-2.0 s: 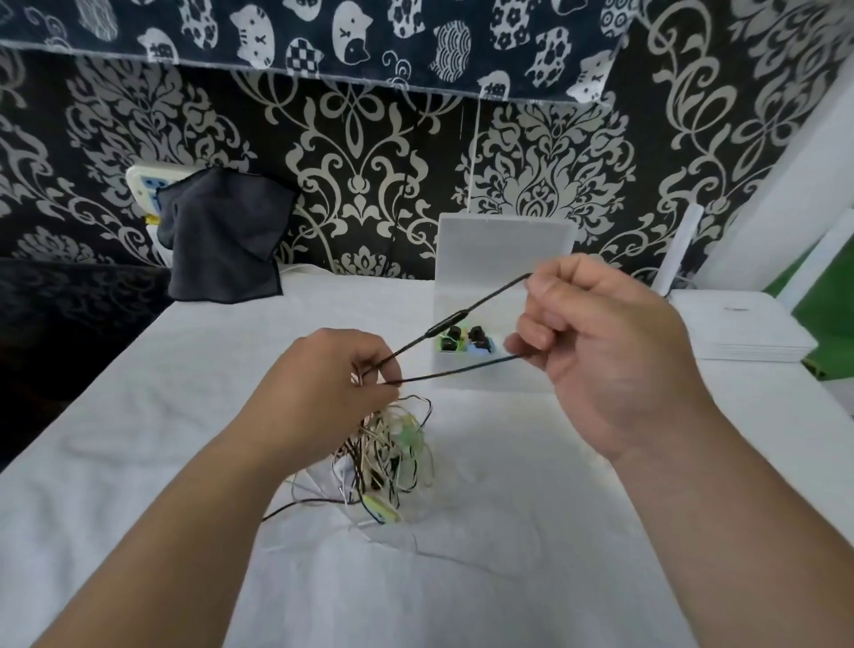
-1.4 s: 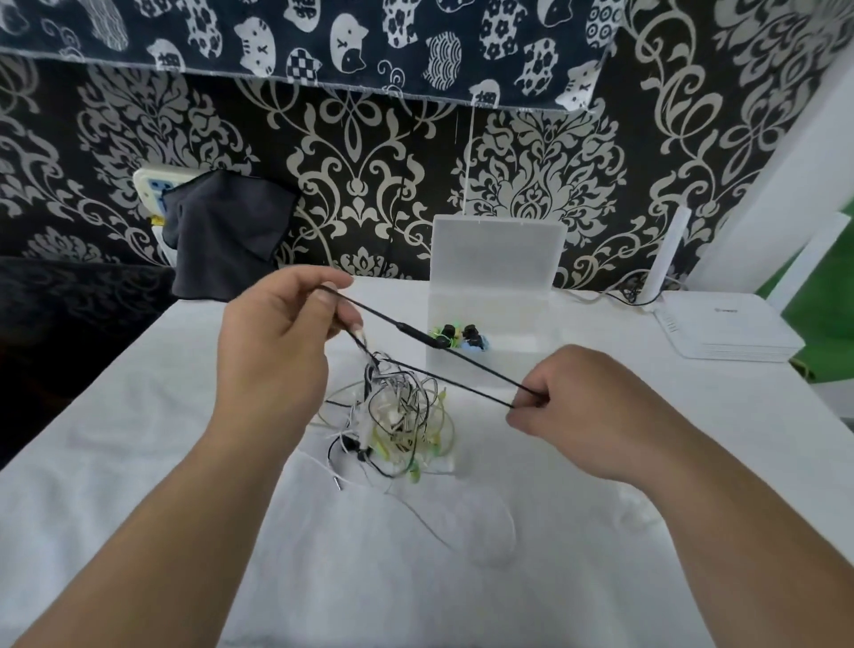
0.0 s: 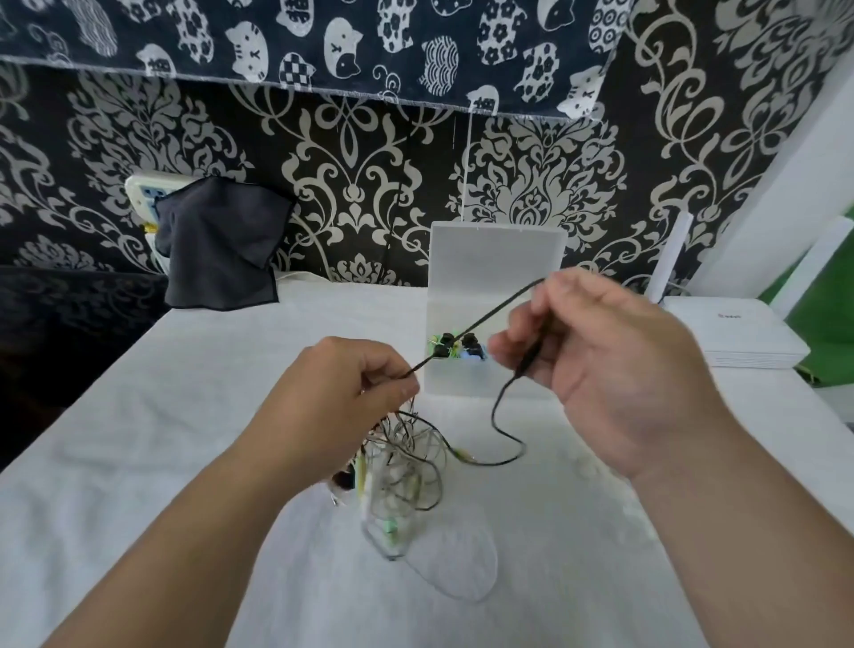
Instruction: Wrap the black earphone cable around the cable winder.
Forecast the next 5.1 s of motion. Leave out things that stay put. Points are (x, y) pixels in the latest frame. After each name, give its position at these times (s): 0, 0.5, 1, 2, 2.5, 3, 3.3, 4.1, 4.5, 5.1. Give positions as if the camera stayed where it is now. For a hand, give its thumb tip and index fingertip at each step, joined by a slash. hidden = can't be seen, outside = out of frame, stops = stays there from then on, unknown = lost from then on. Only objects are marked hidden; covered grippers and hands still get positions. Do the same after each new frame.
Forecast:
black earphones: (523, 363) (512, 507) (441, 570) (488, 427) (555, 367) (617, 429) (569, 448) (484, 532) (519, 431) (538, 430)
tangled bundle of white and green earphones: (395, 478) (425, 452) (402, 447) (423, 463) (412, 461) (394, 462) (410, 479) (425, 489) (423, 481) (420, 471)
left hand: (417, 381)/(414, 399) (410, 358)/(434, 367) (379, 344)/(398, 374) (445, 402)/(441, 373) (397, 410)/(347, 408) (330, 414)/(369, 393) (408, 457)/(402, 449) (426, 439)/(414, 424) (408, 430)/(402, 407) (399, 414)/(392, 407)
right hand: (539, 283)/(533, 312) (496, 398)/(487, 412) (468, 395)/(464, 401) (500, 308)/(490, 334) (696, 194)/(681, 234) (662, 248)/(698, 279) (603, 287)/(616, 321) (429, 417)/(436, 436) (579, 266)/(601, 302) (608, 259)/(642, 294)

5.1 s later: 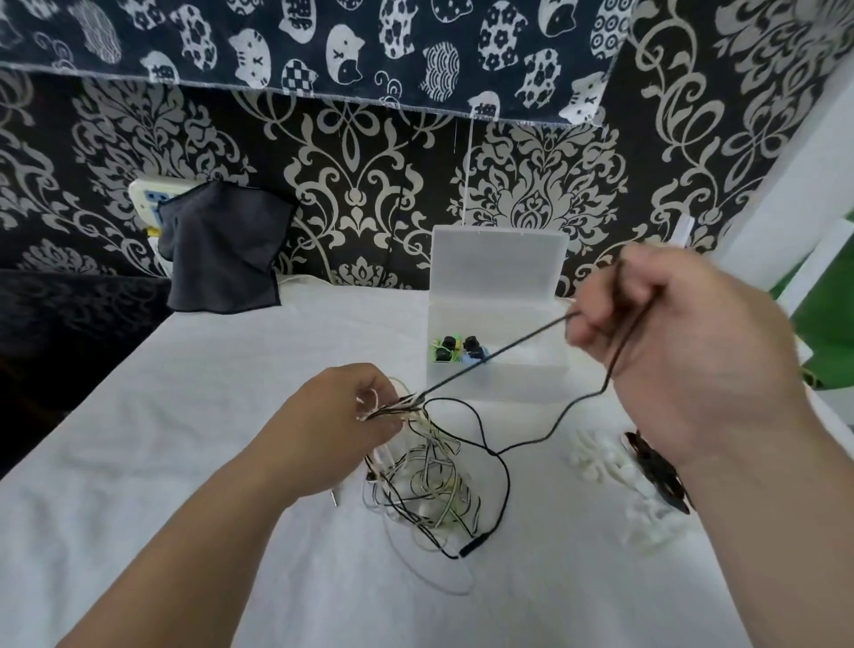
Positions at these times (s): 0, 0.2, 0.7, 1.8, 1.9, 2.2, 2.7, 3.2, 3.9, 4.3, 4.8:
black earphones: (540, 434) (547, 428) (549, 453) (571, 447) (570, 446) (587, 448) (624, 382) (552, 441) (531, 433) (489, 472) (518, 423)
tangled bundle of white and green earphones: (422, 474) (420, 478) (422, 482) (414, 481) (416, 481) (419, 482) (408, 459) (405, 433) (433, 430) (426, 443) (434, 445)
left hand: (401, 418)/(394, 411) (390, 431)/(382, 424) (406, 410)/(369, 432) (381, 411)/(398, 393) (388, 404)/(402, 391) (419, 389)/(420, 387) (405, 396)/(401, 416) (424, 352)/(439, 345) (388, 354)/(399, 331) (416, 348)/(422, 312) (432, 391)/(429, 394)
right hand: (610, 263)/(644, 298) (643, 239)/(677, 285) (603, 290)/(612, 335) (513, 503)/(469, 506) (514, 502)/(481, 499) (499, 499)/(496, 506) (664, 240)/(666, 250) (554, 358)/(544, 288) (496, 368)/(526, 397) (446, 409)/(448, 427) (497, 365)/(505, 381)

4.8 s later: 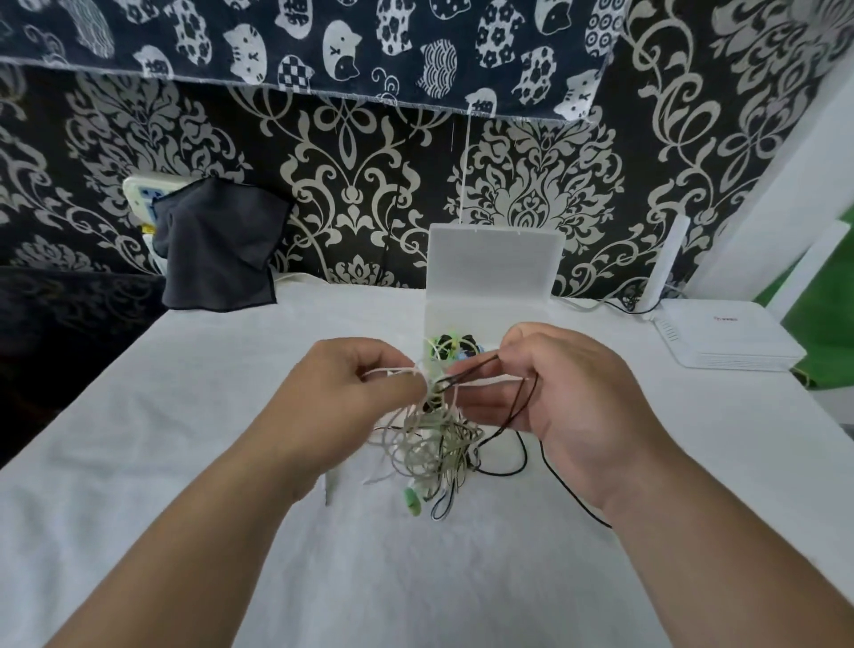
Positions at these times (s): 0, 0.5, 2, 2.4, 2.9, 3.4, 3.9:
black earphones: (514, 421) (505, 400) (515, 407) (514, 405) (518, 408) (517, 405) (527, 420)
tangled bundle of white and green earphones: (430, 444) (445, 433) (458, 437) (454, 441) (455, 439) (461, 441) (472, 445)
left hand: (428, 389)/(424, 392) (396, 368)/(400, 369) (426, 354)/(432, 359) (416, 393)/(426, 372) (388, 365)/(389, 336) (433, 404)/(441, 385) (462, 414)/(450, 383)
right hand: (493, 363)/(500, 378) (506, 344)/(534, 361) (511, 354)/(536, 368) (506, 344)/(526, 369) (518, 352)/(541, 362) (520, 342)/(546, 357) (516, 346)/(534, 364)

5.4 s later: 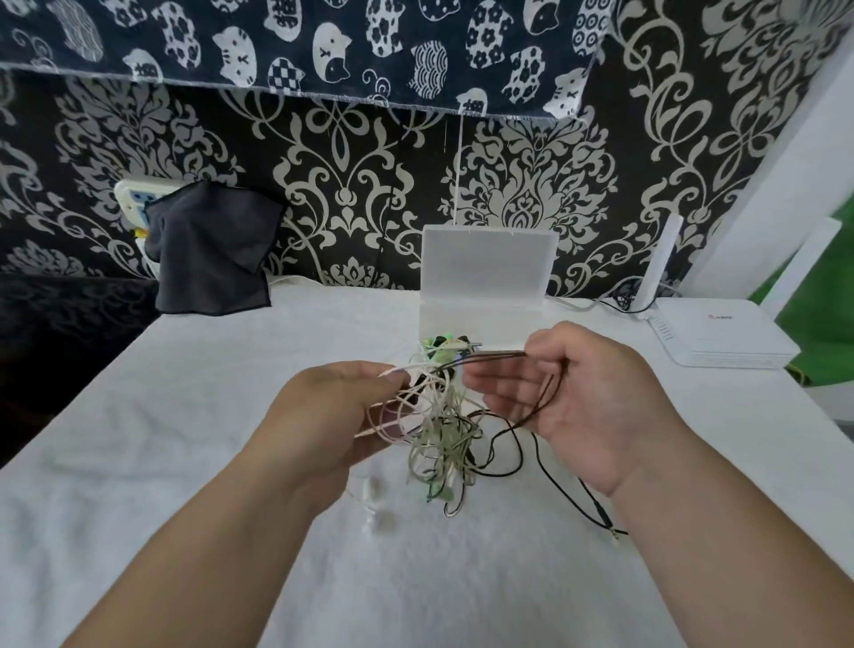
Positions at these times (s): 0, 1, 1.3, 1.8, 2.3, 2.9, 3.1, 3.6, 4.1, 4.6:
black earphones: (518, 425) (517, 429) (507, 427) (491, 418) (492, 428) (509, 442) (502, 449) (486, 464) (473, 451) (470, 451)
tangled bundle of white and green earphones: (438, 430) (439, 450) (425, 450) (415, 456) (421, 463) (415, 459) (414, 459) (420, 460) (418, 464) (419, 469)
left hand: (404, 380)/(410, 387) (429, 391)/(419, 416) (385, 375)/(394, 382) (381, 398)/(394, 388) (445, 402)/(448, 425) (405, 376)/(416, 385) (434, 396)/(429, 389) (410, 376)/(429, 388) (411, 397)/(416, 378) (399, 394)/(409, 365)
right hand: (518, 358)/(531, 386) (525, 342)/(535, 355) (499, 333)/(504, 354) (515, 339)/(538, 358) (522, 333)/(565, 354) (491, 403)/(515, 393) (457, 406)/(508, 399) (449, 402)/(464, 401) (425, 424)/(454, 415) (442, 393)/(446, 413)

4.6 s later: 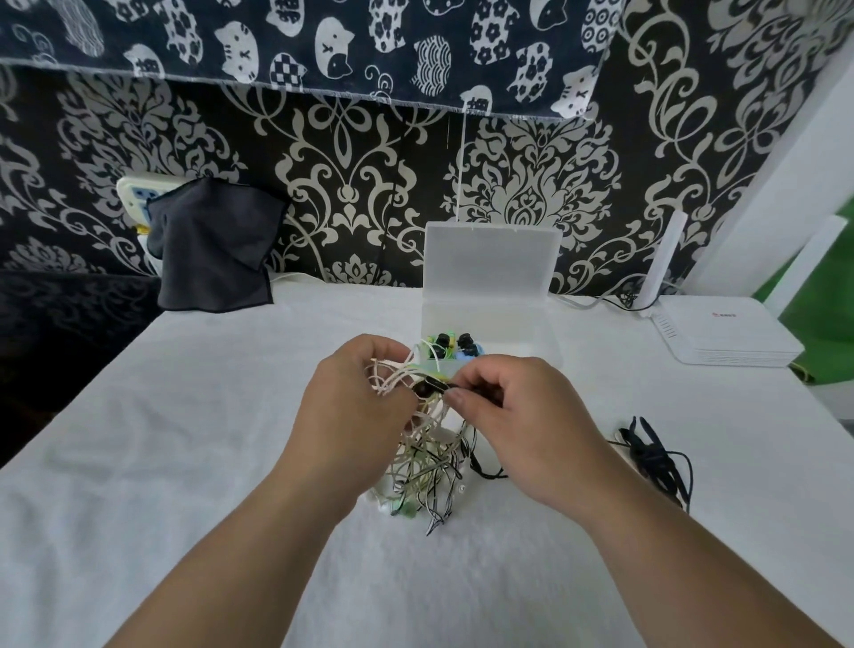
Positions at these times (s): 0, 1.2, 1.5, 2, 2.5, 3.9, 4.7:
black earphones: (474, 448) (553, 466) (566, 489) (610, 476) (558, 476) (522, 474) (560, 374)
tangled bundle of white and green earphones: (424, 465) (331, 435) stops
white cable winder: hidden hidden (619, 462) (619, 462) hidden (527, 421) (527, 419)
left hand: (403, 391)/(412, 362) (355, 418)/(352, 311) (520, 400)/(523, 408) (533, 413)/(516, 449) (526, 467)/(501, 514) (507, 391)/(528, 404) (519, 423)/(527, 409)
right hand: (446, 390)/(450, 410) (524, 367)/(524, 383) (534, 403)/(534, 399) (608, 417)/(601, 429) (589, 454)/(582, 450) (551, 390)/(552, 403) (596, 336)/(593, 344)

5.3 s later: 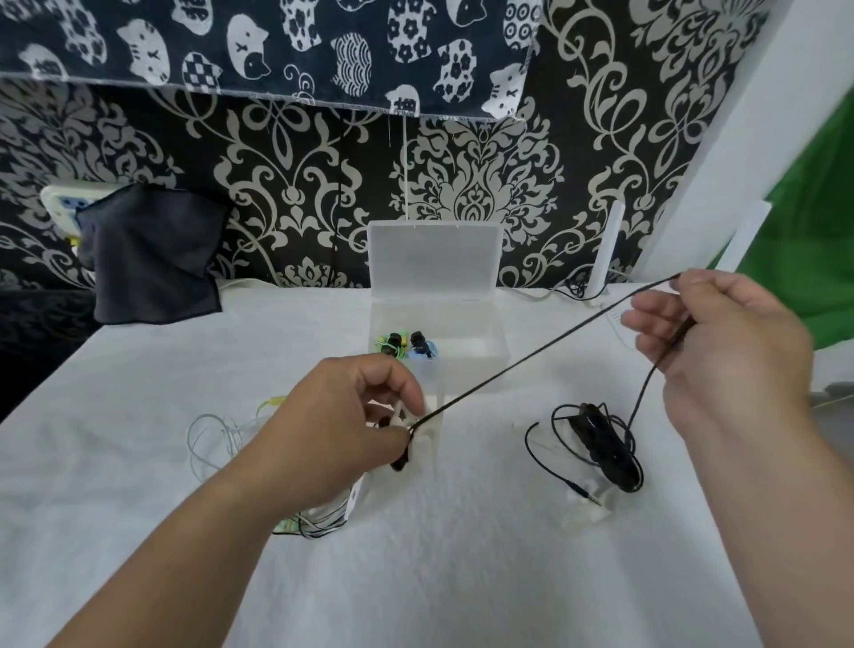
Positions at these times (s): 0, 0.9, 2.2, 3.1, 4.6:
black earphones: (547, 347) (436, 427) (471, 404) (434, 411) (452, 418)
white cable winder: (416, 434) (428, 427) (459, 435) (413, 412) (438, 431)
left hand: (400, 442)/(421, 415) (420, 430)/(431, 403) (456, 453)/(453, 405) (409, 421)/(417, 398) (428, 449)/(431, 421)
right hand: (684, 278)/(680, 277) (438, 416)/(455, 441) (483, 350)/(501, 395) (436, 416)/(446, 455) (463, 368)/(482, 399)

